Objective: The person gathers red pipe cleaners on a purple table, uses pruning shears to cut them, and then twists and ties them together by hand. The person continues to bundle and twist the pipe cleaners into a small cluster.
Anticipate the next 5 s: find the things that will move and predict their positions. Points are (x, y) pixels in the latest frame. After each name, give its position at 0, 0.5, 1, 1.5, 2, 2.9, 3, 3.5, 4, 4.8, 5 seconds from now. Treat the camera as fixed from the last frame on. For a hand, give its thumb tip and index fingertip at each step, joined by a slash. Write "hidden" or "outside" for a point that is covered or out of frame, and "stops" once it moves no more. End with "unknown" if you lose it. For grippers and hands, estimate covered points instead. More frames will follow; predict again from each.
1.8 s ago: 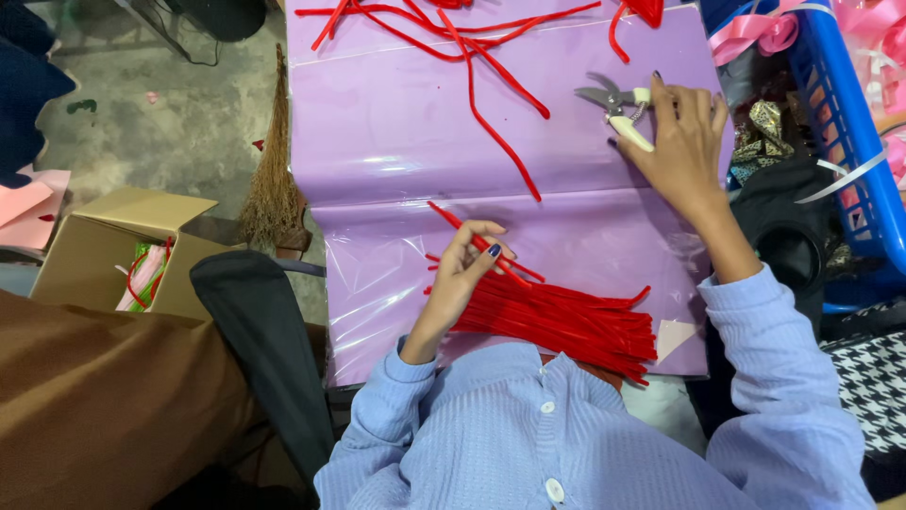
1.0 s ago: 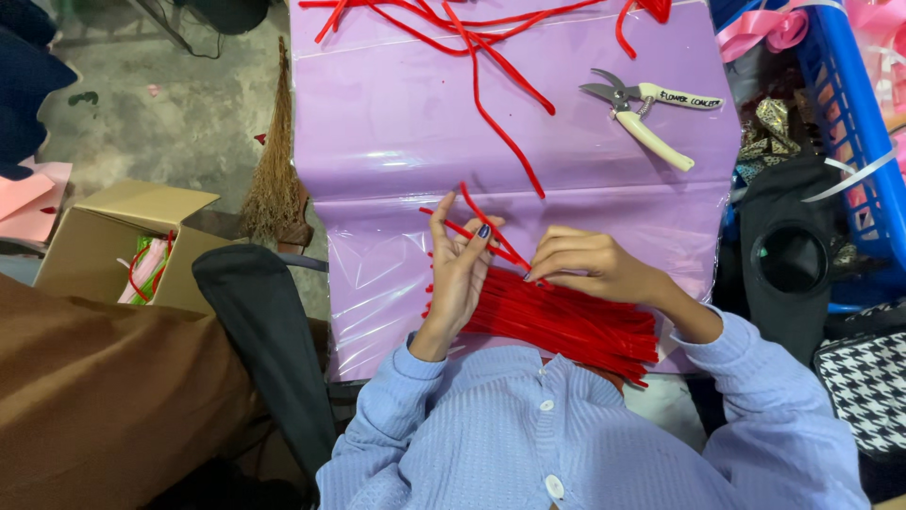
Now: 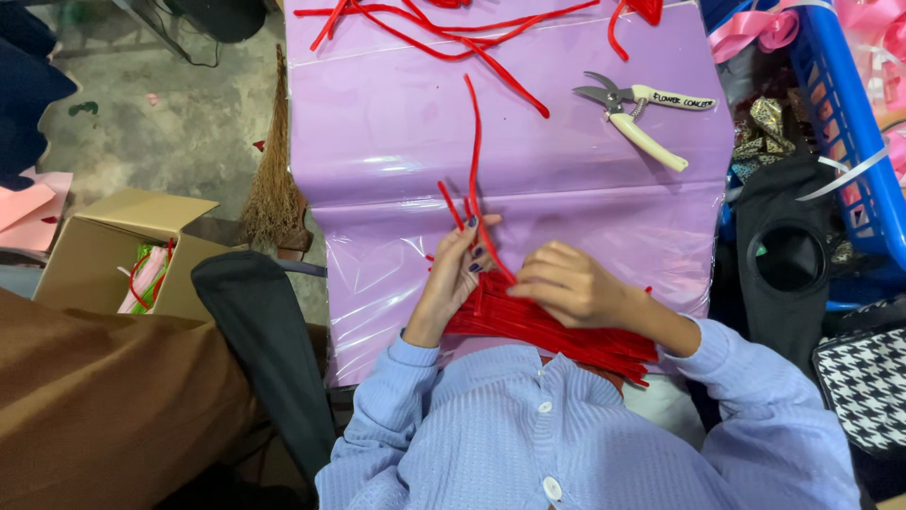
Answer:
white-handled pruning shears: (636, 109) (636, 109) (636, 109) (636, 109) (636, 109) (636, 109) (636, 109) (636, 109) (637, 110) (595, 213) (560, 267)
small bunch of short red pipe cleaners: (464, 231) (399, 208) (523, 271) (529, 275) (496, 243) (457, 240) (457, 239) (480, 233) (476, 234) (412, 242) (410, 244)
long red pipe cleaner: (474, 191) (446, 255) (523, 339) (533, 350) (545, 278) (507, 217) (508, 218) (504, 221) (497, 225) (438, 215) (433, 222)
left hand: (475, 224)/(496, 218) (394, 180)/(409, 185) (551, 288)/(525, 312) (567, 291)/(536, 320) (520, 231)/(527, 246) (460, 205)/(480, 213) (460, 207)/(482, 210) (529, 219)/(534, 211) (512, 221)/(516, 210) (449, 207)/(447, 194) (444, 209)/(442, 197)
right hand: (527, 291)/(512, 292) (565, 360)/(562, 365) (585, 271)/(582, 276) (574, 271)/(563, 230) (582, 225)/(564, 194) (561, 223)/(557, 211) (561, 224)/(557, 215) (554, 226)/(558, 213) (631, 144)/(647, 129) (644, 275)/(609, 220) (594, 322)/(581, 286)

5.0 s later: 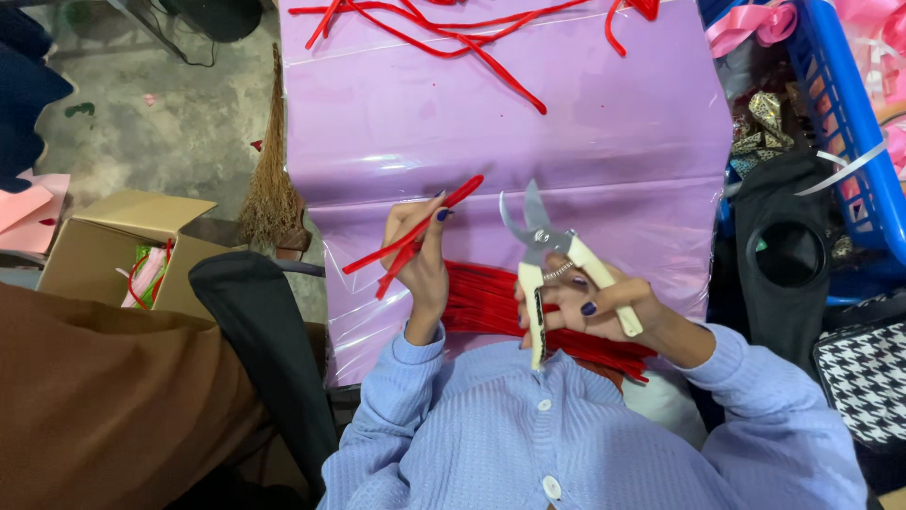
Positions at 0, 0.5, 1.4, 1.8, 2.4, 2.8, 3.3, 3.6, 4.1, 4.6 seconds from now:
white-handled pruning shears: (558, 264) (560, 256) (570, 238) (599, 129) (611, 93) stops
large bundle of red pipe cleaners: (542, 315) (542, 315) (542, 315) (542, 315) (542, 315) (539, 314) (543, 319) (543, 326) (574, 201) (525, 98)
small bunch of short red pipe cleaners: (408, 242) (439, 264) (461, 277) (402, 251) (388, 244) (376, 247) (377, 248) (377, 249) (361, 251) (350, 248)
long red pipe cleaner: (430, 220) (470, 242) (491, 251) hidden hidden hidden hidden hidden hidden hidden
left hand: (441, 206)/(439, 195) (487, 232)/(485, 227) (491, 252)/(508, 242) (435, 218)/(438, 213) (413, 216)/(416, 206) (405, 216)/(407, 211) (403, 221)/(407, 214) (405, 221)/(409, 214) (384, 223)/(388, 213) (358, 227)/(367, 218)
right hand: (593, 318)/(580, 282) (597, 292)/(567, 274) (591, 246)/(575, 258) (592, 170)/(628, 155) (590, 120)/(617, 99) (533, 339)/(507, 278) (527, 341)/(510, 287) (527, 351)/(514, 312) (551, 242)/(531, 176) (501, 135)/(467, 63)

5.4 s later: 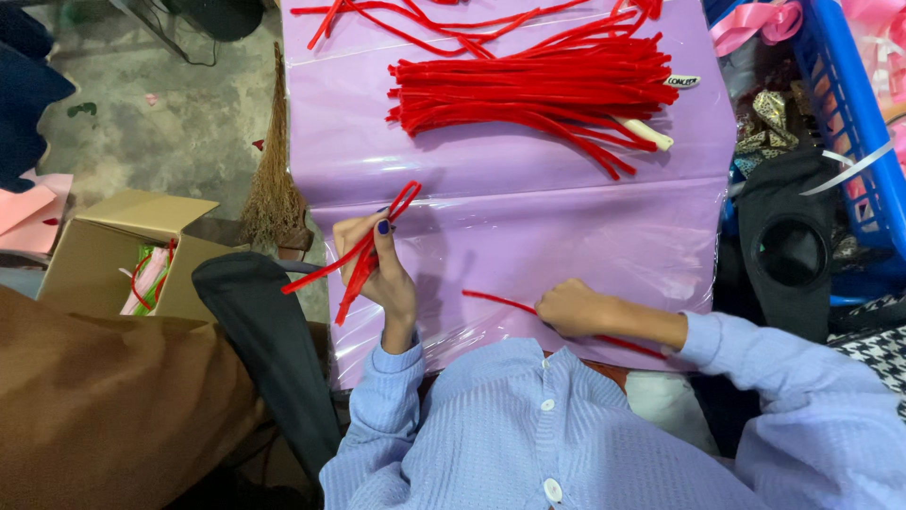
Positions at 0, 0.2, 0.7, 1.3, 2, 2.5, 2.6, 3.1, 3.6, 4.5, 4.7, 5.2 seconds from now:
white-handled pruning shears: (640, 108) (640, 108) (640, 108) (643, 109) (716, 81) (657, 93) stops
large bundle of red pipe cleaners: (531, 89) (531, 89) (531, 89) (531, 89) (510, 81) (488, 92) stops
small bunch of short red pipe cleaners: (367, 245) (374, 243) (371, 243) (469, 199) (462, 145) (449, 133) (445, 137) (428, 169) (423, 169) (472, 229) (474, 237) (489, 251)
single red pipe cleaner: (563, 322) (547, 319) (549, 146) hidden hidden hidden hidden hidden hidden hidden hidden hidden
left hand: (382, 220)/(387, 214) (391, 217)/(395, 210) (393, 216)/(397, 209) (478, 180)/(484, 167) (470, 135)/(474, 128) (463, 145)/(484, 125) (467, 142)/(487, 118) (460, 164)/(495, 162) (457, 166)/(489, 169) (491, 212)/(521, 237) (489, 214)/(519, 224) (504, 222)/(526, 219)
right hand: (555, 318)/(556, 318) (542, 326)/(539, 311) (555, 147)/(556, 148) (642, 146)/(648, 140) (755, 79)/(764, 80) (627, 129)/(634, 115) (615, 129)/(635, 113) (528, 249)/(530, 238) (484, 220)/(470, 206) (551, 57)/(533, 39) (554, 171)/(536, 164) (552, 293)/(539, 289)

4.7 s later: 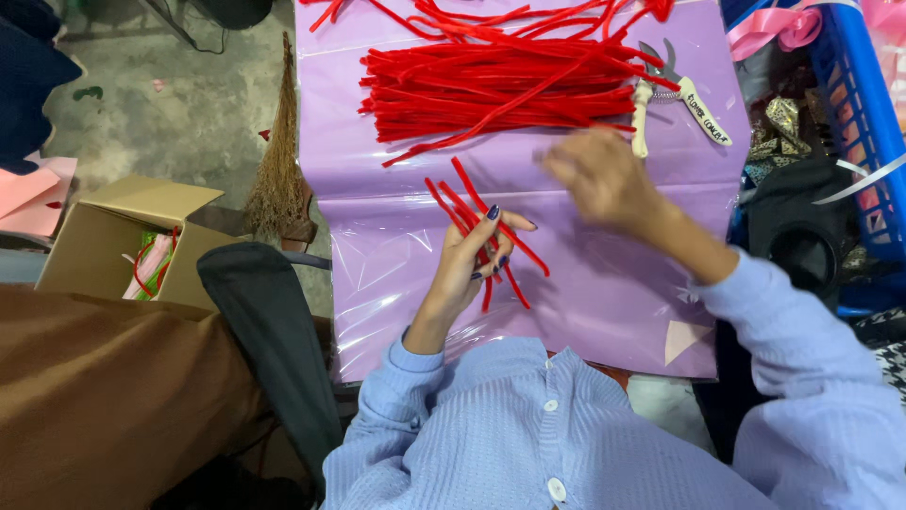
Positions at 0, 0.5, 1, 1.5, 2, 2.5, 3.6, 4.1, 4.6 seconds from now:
small bunch of short red pipe cleaners: (480, 234) (495, 249) (483, 239) (521, 260) (529, 267) (501, 253) stops
left hand: (496, 212)/(526, 222) (510, 220)/(533, 217) (491, 213)/(500, 211) (541, 249)/(540, 245) (543, 250)/(550, 241) (511, 234)/(517, 233) (508, 226)/(513, 233) (525, 240)/(529, 224) (498, 231)/(523, 225)
right hand: (564, 170)/(546, 162) (558, 293)/(544, 289) (585, 270)/(564, 268) (561, 254)/(561, 243) (562, 258)/(565, 252) (553, 265)/(551, 236) (558, 279)/(553, 277) (636, 223)/(627, 220) (603, 239)/(581, 212)

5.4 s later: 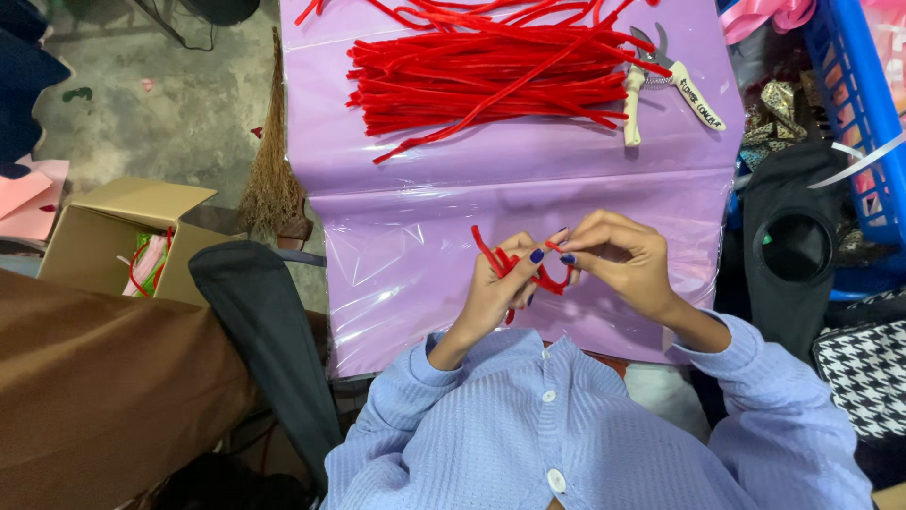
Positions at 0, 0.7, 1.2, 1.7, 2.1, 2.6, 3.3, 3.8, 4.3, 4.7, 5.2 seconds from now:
small bunch of short red pipe cleaners: (521, 269) (499, 258) (499, 258) (499, 266) (500, 270) (506, 269) (502, 261) (508, 265) (497, 262) (492, 257) (533, 282)
left hand: (538, 251)/(546, 269) (522, 241)/(533, 222) (514, 235)/(529, 220) (511, 237)/(526, 220) (512, 239)/(524, 216) (520, 240)/(529, 228) (480, 217)/(492, 244) (475, 215)/(489, 240) (466, 210)/(473, 222) (492, 231)/(518, 221) (553, 274)/(565, 254)
right hand: (565, 255)/(564, 249) (549, 270)/(548, 240) (555, 267)/(547, 249) (549, 275)/(539, 251) (545, 260)/(536, 243) (555, 265)/(548, 263) (543, 282)/(526, 282) (555, 305)/(549, 303) (678, 287)/(671, 279) (600, 260)/(594, 258) (575, 267)/(581, 230)

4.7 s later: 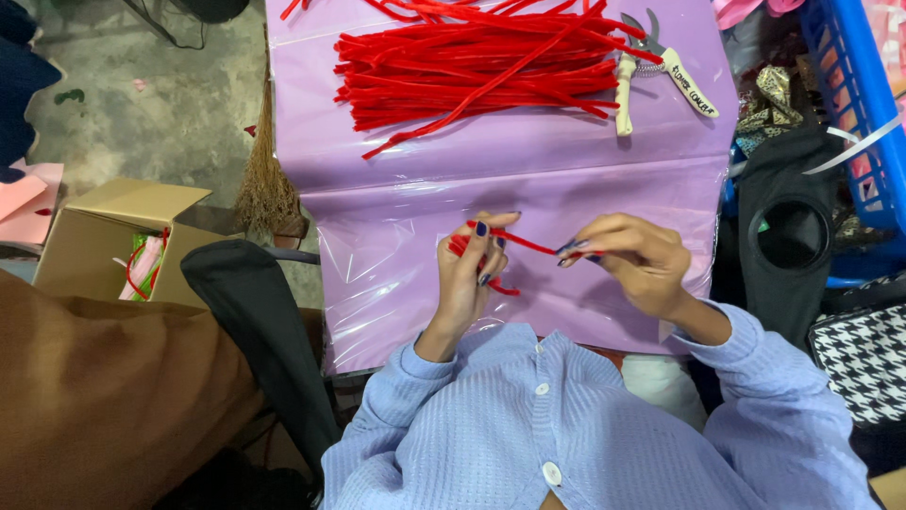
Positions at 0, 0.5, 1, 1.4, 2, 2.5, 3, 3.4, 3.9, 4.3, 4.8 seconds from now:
small bunch of short red pipe cleaners: (484, 252) (527, 277) (537, 285) (521, 271) (511, 261) (508, 262) (493, 253) (472, 263) (469, 259) (513, 276) (521, 285)
left hand: (485, 226)/(511, 215) (546, 268)/(558, 248) (553, 274)/(573, 261) (536, 261)/(550, 245) (516, 251)/(534, 242) (517, 250)/(537, 248) (474, 208)/(483, 224) (451, 209)/(451, 209) (462, 235)/(494, 241) (533, 267)/(541, 248) (542, 273)/(549, 254)
right hand: (593, 253)/(587, 251) (568, 260)/(574, 223) (559, 267)/(579, 228) (551, 259)/(558, 237) (548, 259)/(544, 240) (554, 252)/(547, 255) (526, 298)/(517, 299) (559, 326)/(540, 317) (565, 296)/(546, 285) (582, 266)/(577, 250) (552, 277)/(559, 289)

